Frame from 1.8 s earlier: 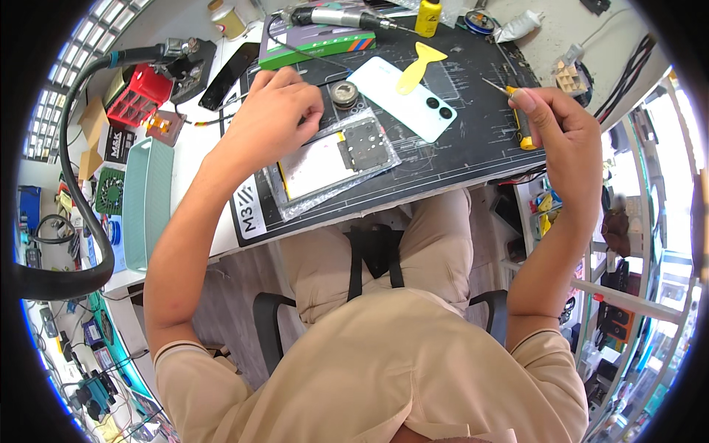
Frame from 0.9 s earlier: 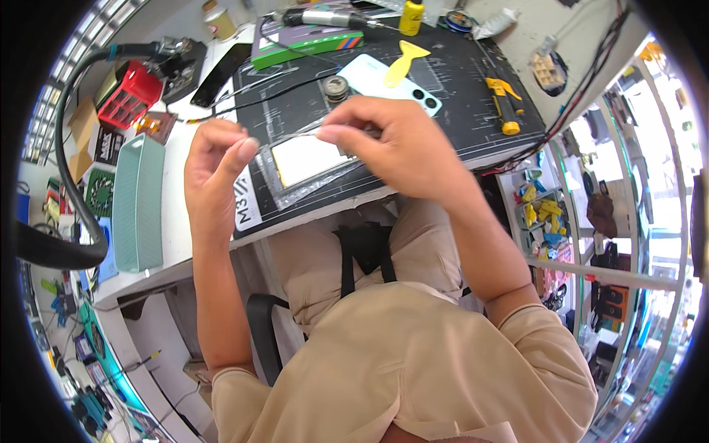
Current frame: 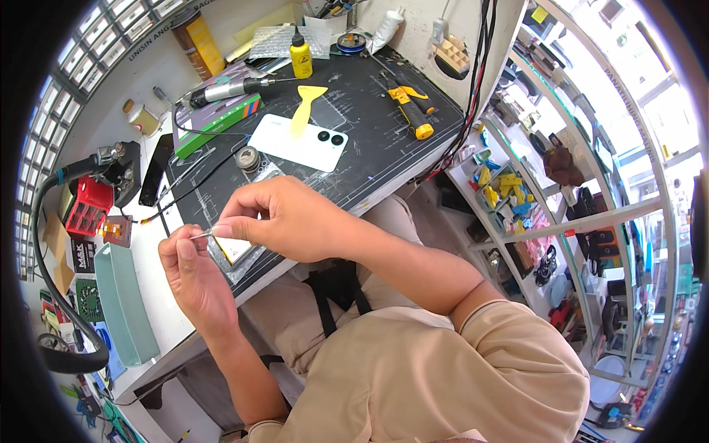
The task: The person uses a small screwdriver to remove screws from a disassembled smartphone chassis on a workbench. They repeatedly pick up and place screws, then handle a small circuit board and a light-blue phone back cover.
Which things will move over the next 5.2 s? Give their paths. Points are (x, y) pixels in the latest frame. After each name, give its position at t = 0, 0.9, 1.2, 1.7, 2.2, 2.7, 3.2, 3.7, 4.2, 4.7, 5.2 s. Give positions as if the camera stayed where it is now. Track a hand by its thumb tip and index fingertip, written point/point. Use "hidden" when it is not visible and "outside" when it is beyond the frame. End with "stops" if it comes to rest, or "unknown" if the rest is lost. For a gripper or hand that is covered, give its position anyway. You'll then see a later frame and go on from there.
small silver precision screwdriver: (219, 230) (226, 215) (205, 224) (173, 245) (157, 261) (165, 263) (168, 238) (188, 246) (203, 240) (205, 243) hidden
tiny phone screw: (189, 238) (195, 247) (198, 250) (181, 251) (172, 260) (178, 256) (178, 252) (197, 245) hidden hidden hidden
left hand: (180, 248)/(183, 236) (221, 246)/(216, 241) (202, 259)/(198, 249) (182, 267)/(179, 257) (177, 275)/(176, 263) (176, 273)/(174, 261) (180, 265)/(178, 251) (209, 239)/(198, 240) (210, 253)/(216, 237) (211, 256)/(217, 238) (250, 258)/(211, 230)
right hand: (222, 235)/(229, 232) (249, 212)/(237, 205) (217, 214)/(199, 216) (175, 240)/(166, 240) (165, 255)/(153, 254) (164, 256)/(169, 243) (171, 246)/(168, 232) (199, 219)/(202, 209) (195, 230)/(196, 222) (199, 230)/(201, 220) (194, 227)/(191, 221)

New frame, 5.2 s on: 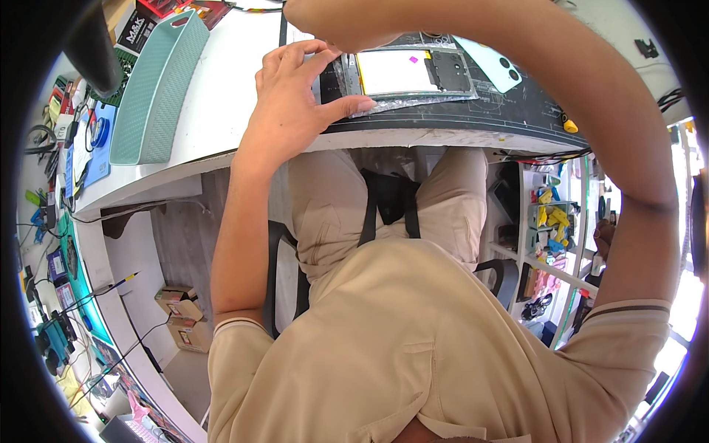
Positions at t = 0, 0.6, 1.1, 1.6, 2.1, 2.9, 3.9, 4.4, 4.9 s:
small silver precision screwdriver: hidden hidden hidden hidden (557, 98) (549, 102) (534, 93) (535, 84) (527, 86)
left hand: (366, 108)/(336, 56) (369, 106)/(338, 55) (367, 106)/(338, 57) (332, 98)/(305, 57) (549, 46)/(550, 43) (559, 59)/(557, 55) (531, 15)/(525, 6) outside (295, 25)/(285, 30)
right hand: (354, 30)/(344, 26) (363, 39)/(355, 34) (348, 43)/(340, 36) (298, 48)/(295, 35) (559, 102)/(555, 93) (541, 105)/(555, 94) (533, 96)/(532, 91) (537, 90)/(533, 84) (530, 89)/(528, 83)

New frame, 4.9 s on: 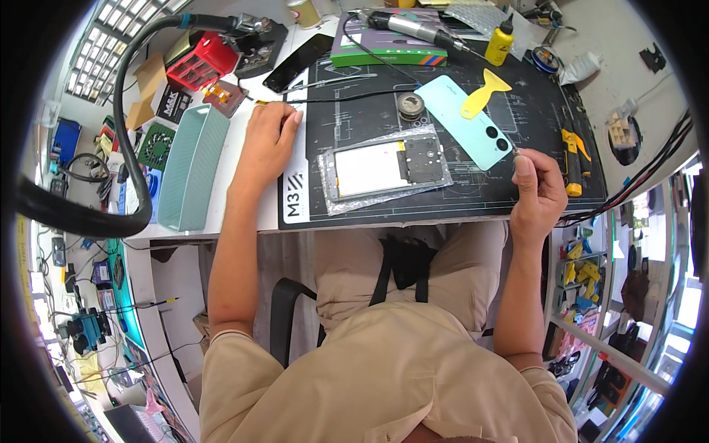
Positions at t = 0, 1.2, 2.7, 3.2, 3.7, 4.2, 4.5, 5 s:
small silver precision screwdriver: (516, 155) (513, 184) (469, 132) (362, 164) (361, 176) (345, 175) (351, 172) (314, 165)
tiny phone screw: hidden hidden hidden (300, 170) (279, 184) (296, 172) (310, 163) (316, 163)
left hand: (298, 116)/(292, 119) (572, 99)/(567, 94) (362, 132)/(380, 116) (290, 176)/(314, 151) (270, 192)/(295, 161) (290, 175)/(299, 157) (303, 168)/(311, 155) (321, 163)/(318, 153)
right hand: (517, 159)/(518, 152) (501, 193)/(519, 176) (457, 142)/(469, 125) (378, 175)/(357, 154) (369, 186)/(354, 163) (368, 181)/(349, 162) (349, 184)/(362, 162) (366, 151)/(382, 141)

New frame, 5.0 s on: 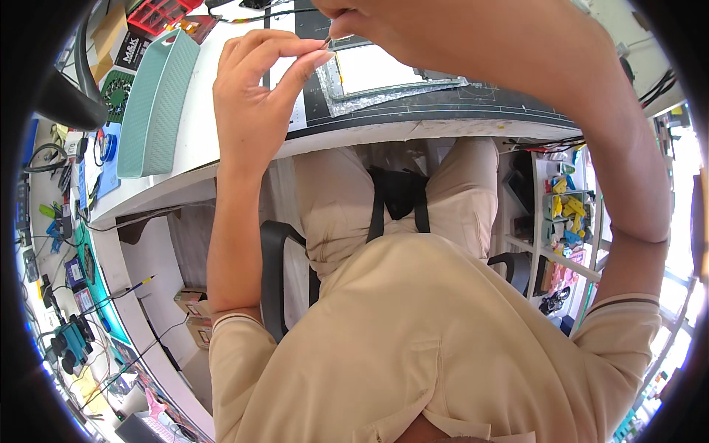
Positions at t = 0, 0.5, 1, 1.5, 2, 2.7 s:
small silver precision screwdriver: (331, 35) (338, 55) (337, 57) hidden hidden hidden
left hand: (321, 58)/(318, 46) (323, 77)/(334, 68) (319, 81)/(332, 69) (352, 100)/(332, 68) (356, 101)/(333, 64) (357, 101)/(334, 63)
right hand: (399, 19)/(421, 9) (339, 35)/(344, 27) (349, 37)/(353, 30) (346, 37)/(336, 31) (345, 40)/(334, 36) (349, 41)/(344, 34)

